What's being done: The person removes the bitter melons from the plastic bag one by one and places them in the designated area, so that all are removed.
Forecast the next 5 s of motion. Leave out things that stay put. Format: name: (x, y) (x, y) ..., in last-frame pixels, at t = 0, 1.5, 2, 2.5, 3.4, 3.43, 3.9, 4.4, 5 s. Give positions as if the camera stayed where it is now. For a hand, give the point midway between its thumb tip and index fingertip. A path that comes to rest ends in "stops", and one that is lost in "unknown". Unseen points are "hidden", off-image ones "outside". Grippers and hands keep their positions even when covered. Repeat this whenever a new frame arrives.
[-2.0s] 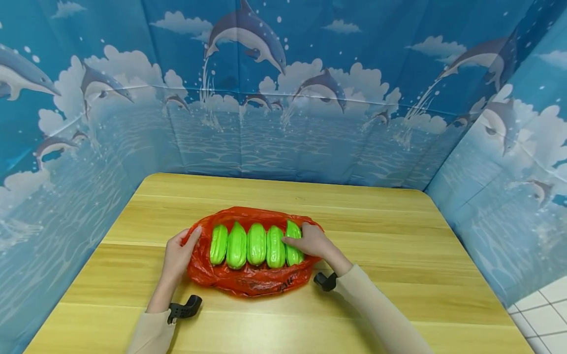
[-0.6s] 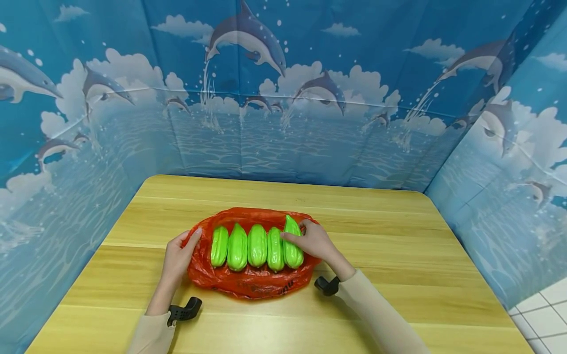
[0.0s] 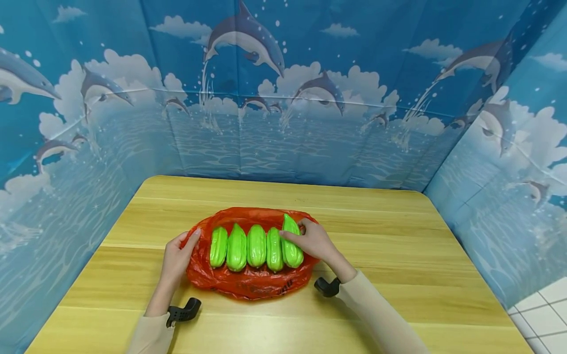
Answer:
green bitter melon: (291, 242) (292, 241) (293, 239) (297, 237) (303, 233) (304, 233) (308, 230) (315, 228) (323, 225)
right hand: (298, 235) (298, 232) (299, 228) (301, 225) (308, 219) (308, 219) (313, 217) (319, 214) (329, 212)

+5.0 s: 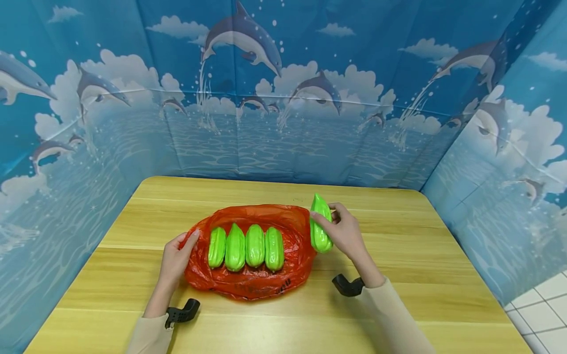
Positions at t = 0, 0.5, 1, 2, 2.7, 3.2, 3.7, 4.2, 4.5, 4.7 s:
green bitter melon: (321, 224) (327, 224) (331, 226) (335, 232) (336, 239) (336, 242) (335, 245) stops
right hand: (326, 211) (333, 212) (337, 213) (342, 219) (343, 226) (343, 229) (341, 233) (340, 236) stops

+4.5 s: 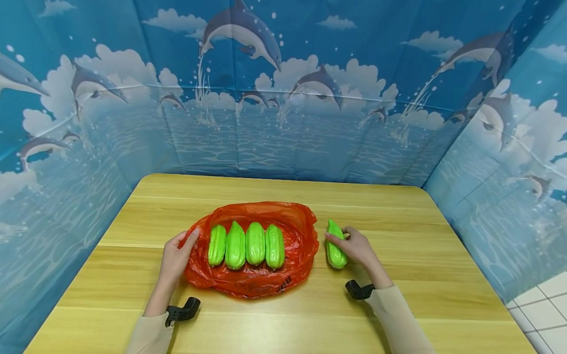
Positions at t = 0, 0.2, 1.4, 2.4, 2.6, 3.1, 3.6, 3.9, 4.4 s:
right hand: (341, 234) (342, 235) (343, 237) (346, 234) (347, 234) (355, 227) (355, 217) (349, 213) (333, 212)

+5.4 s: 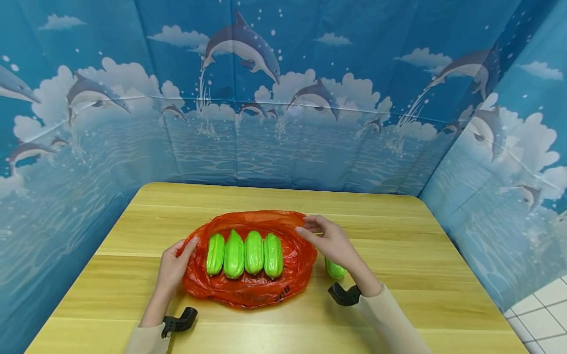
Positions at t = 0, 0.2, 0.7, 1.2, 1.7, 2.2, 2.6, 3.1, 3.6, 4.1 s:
right hand: (308, 225) (305, 228) (300, 229) (296, 231) (291, 235) (287, 240) (286, 241) (284, 242) stops

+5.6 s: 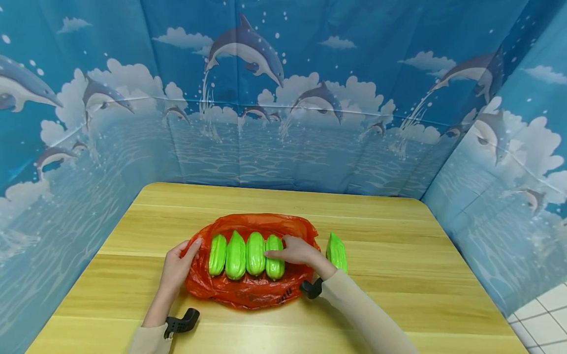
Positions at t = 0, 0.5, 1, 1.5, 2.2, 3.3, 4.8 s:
green bitter melon: (275, 258) (275, 257) (275, 257) (275, 257) (275, 257) (275, 250) (275, 245)
right hand: (283, 246) (282, 246) (282, 246) (282, 246) (282, 246) (282, 238) (281, 231)

